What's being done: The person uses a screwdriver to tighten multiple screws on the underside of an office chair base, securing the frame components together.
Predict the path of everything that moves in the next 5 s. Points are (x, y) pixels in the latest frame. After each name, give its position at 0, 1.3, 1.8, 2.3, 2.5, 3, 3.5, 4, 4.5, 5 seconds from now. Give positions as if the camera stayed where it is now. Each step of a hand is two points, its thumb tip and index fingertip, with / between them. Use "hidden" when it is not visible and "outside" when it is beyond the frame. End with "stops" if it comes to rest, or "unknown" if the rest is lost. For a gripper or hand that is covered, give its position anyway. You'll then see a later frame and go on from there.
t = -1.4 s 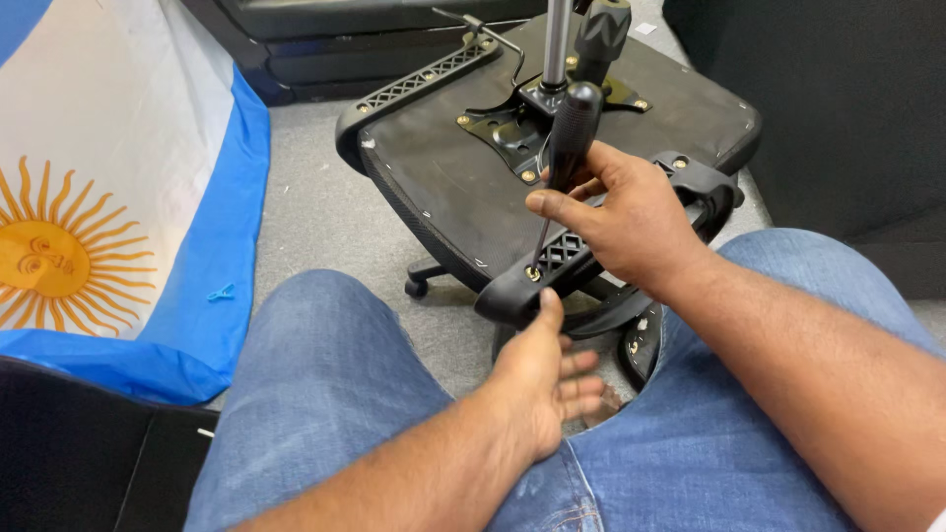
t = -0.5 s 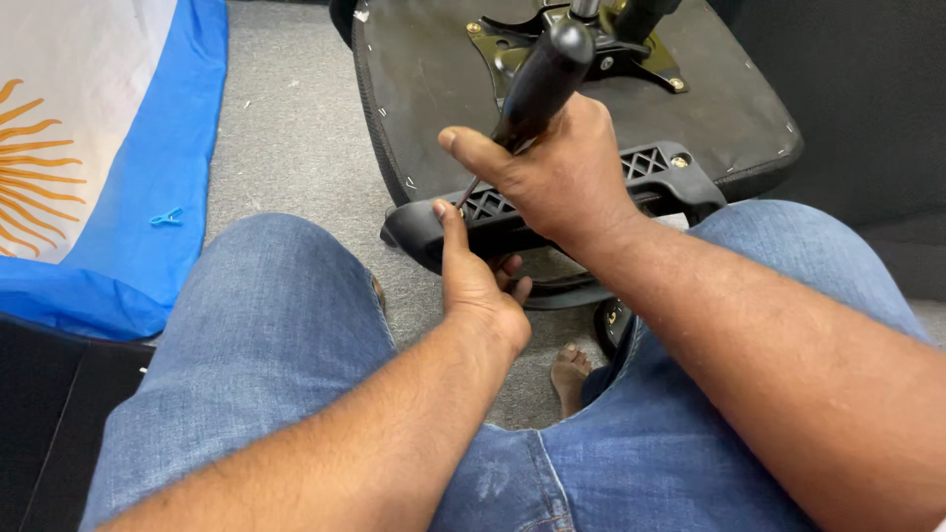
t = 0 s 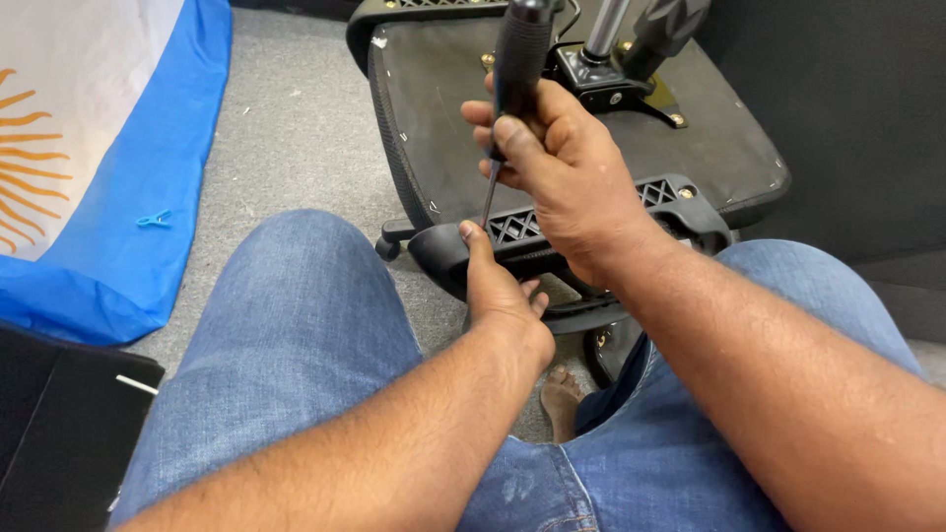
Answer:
black-handled screwdriver: (511, 96) (671, 134) (663, 139) (655, 130) (625, 130) (643, 132) (635, 137) (629, 142) stops
black office chair: (573, 115) (591, 135) (608, 139) stops
left hand: (464, 221)/(507, 241) (557, 237)/(536, 275) (601, 283)/(565, 306) (599, 216)/(590, 198) (584, 214)/(588, 197) (588, 216)/(579, 210) (576, 226)/(576, 215) (570, 233)/(575, 209) (572, 233)/(570, 219) (581, 220)/(567, 208)
right hand: (498, 117)/(494, 90) (636, 157)/(650, 124) (603, 163)/(648, 125) (618, 148)/(608, 115) (618, 182)/(608, 120) (618, 169)/(617, 126) (616, 166)/(608, 132) (601, 189)/(598, 145) (611, 173)/(603, 143) (600, 175)/(606, 146)

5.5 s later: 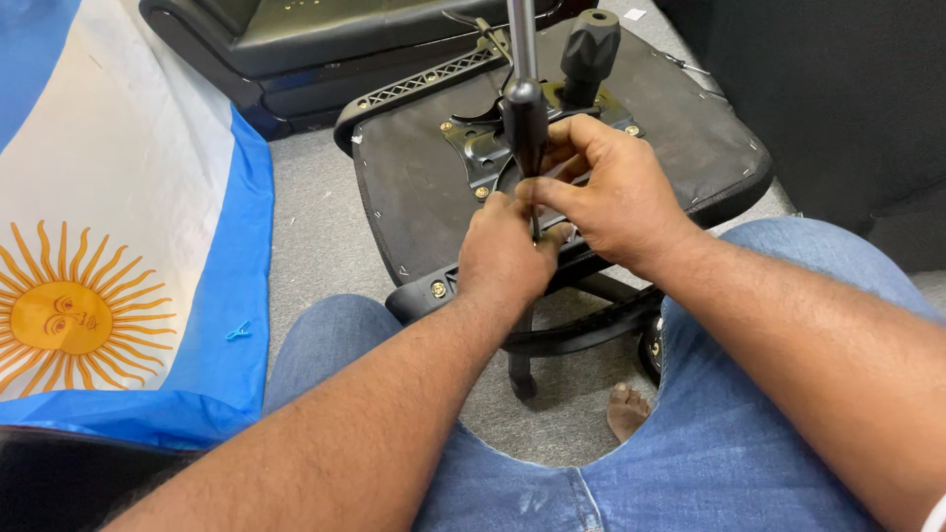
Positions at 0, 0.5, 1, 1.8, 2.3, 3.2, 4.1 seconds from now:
black-handled screwdriver: (528, 154) (551, 154) (547, 149) (534, 149) (529, 141) (544, 146) (546, 142)
left hand: (562, 232)/(537, 208) (546, 225)/(539, 220) (538, 220)/(529, 212) (554, 229)/(528, 204) (545, 210)/(525, 205) (547, 224)/(536, 213) (557, 230)/(539, 207)
right hand: (525, 190)/(526, 155) (520, 189)/(536, 159) (518, 188)/(524, 148) (514, 185)/(529, 162) (521, 182)/(526, 161) (527, 187)/(531, 156) (525, 185)/(545, 152)

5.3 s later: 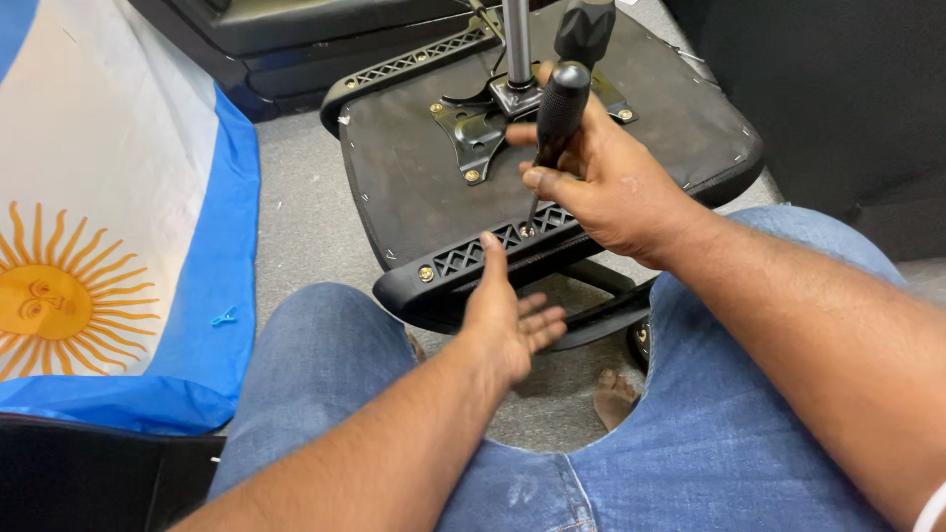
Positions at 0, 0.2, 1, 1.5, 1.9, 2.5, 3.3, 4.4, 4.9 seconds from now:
black-handled screwdriver: (553, 139) (550, 137) (523, 138) (512, 141) (533, 136) (521, 138) (507, 167) (546, 168) (525, 162)
black office chair: (538, 136) (521, 135) (511, 145) (515, 143) (520, 141) (540, 146) (525, 142) stops
left hand: (488, 236)/(506, 273) (495, 231)/(508, 268) (494, 229)/(504, 255) (498, 227)/(508, 248) (512, 234)/(521, 262) (438, 238)/(391, 249) (494, 260)/(470, 264) (524, 278)/(424, 265) (542, 264)/(516, 243)
right hand: (529, 178)/(542, 74) (531, 148)/outside (509, 122)/(501, 58) (509, 153)/(492, 72) (512, 140)/(522, 67) (512, 129)/(550, 17) (492, 178)/(495, 56) (501, 147)/(510, 41) (486, 155)/(501, 42)

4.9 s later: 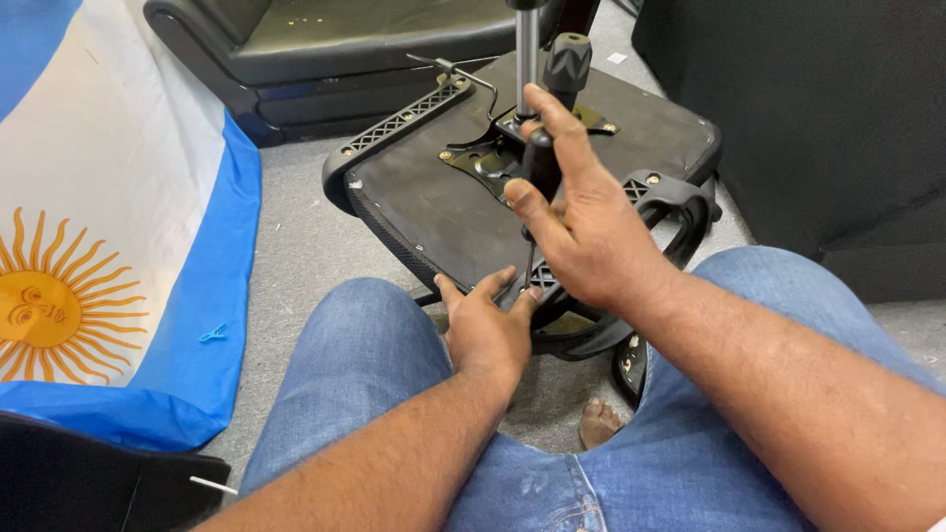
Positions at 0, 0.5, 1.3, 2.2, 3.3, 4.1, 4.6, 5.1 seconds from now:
black-handled screwdriver: (538, 195) (530, 223) (532, 225) (549, 208) (532, 224) stops
left hand: (538, 292)/(513, 271) (533, 301)/(520, 290) (536, 306)/(519, 285) (543, 296)/(521, 283) (540, 285)/(532, 271) (533, 299)/(526, 281) stops
right hand: (502, 187)/(521, 90) (497, 239)/(512, 156) (515, 269)/(531, 241) (514, 254)/(540, 226) (524, 264)/(530, 235) (520, 255)/(517, 227) (530, 256)/(520, 232) (530, 258)/(516, 216)

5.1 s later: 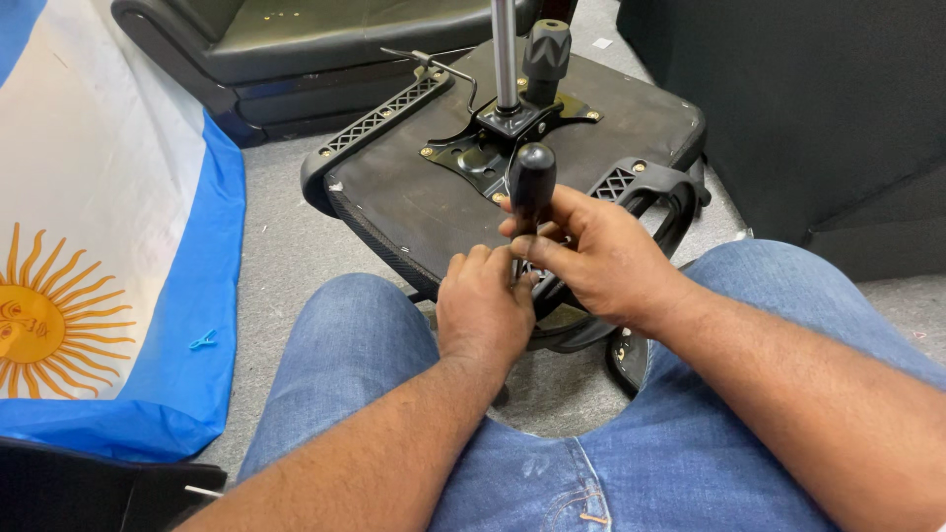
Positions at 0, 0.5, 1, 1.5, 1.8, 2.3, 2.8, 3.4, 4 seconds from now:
right hand: (520, 246)/(505, 204) (526, 249)/(526, 225) (515, 254)/(516, 224) (521, 248)/(520, 222) (517, 250)/(512, 224) (517, 255)/(518, 229) (515, 247)/(505, 220) (516, 233)/(508, 217) (514, 235)/(524, 216)

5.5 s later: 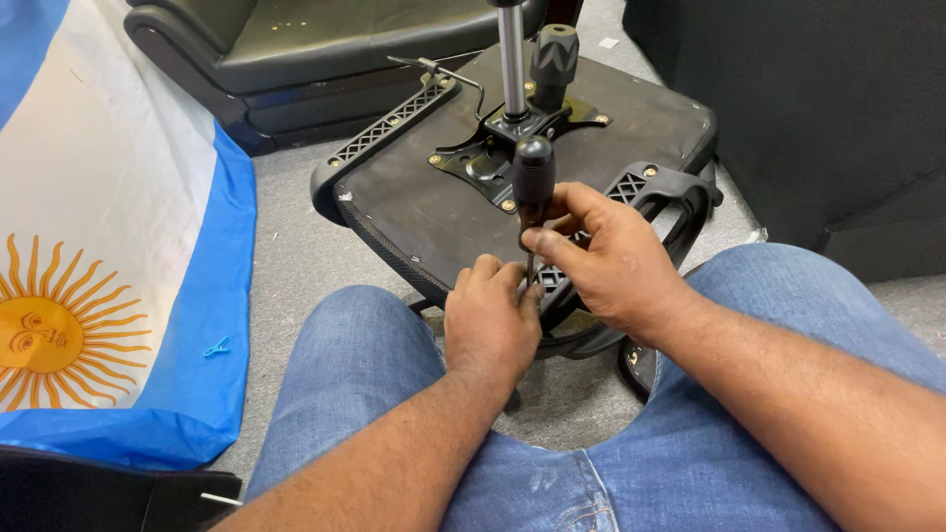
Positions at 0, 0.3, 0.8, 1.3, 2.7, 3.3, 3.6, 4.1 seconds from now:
right hand: (530, 236)/(521, 216) (530, 246)/(506, 201) (535, 227)/(512, 192) (521, 249)/(512, 218) (521, 261)/(515, 219) (521, 246)/(503, 204) (524, 248)/(514, 211) (521, 256)/(502, 209)

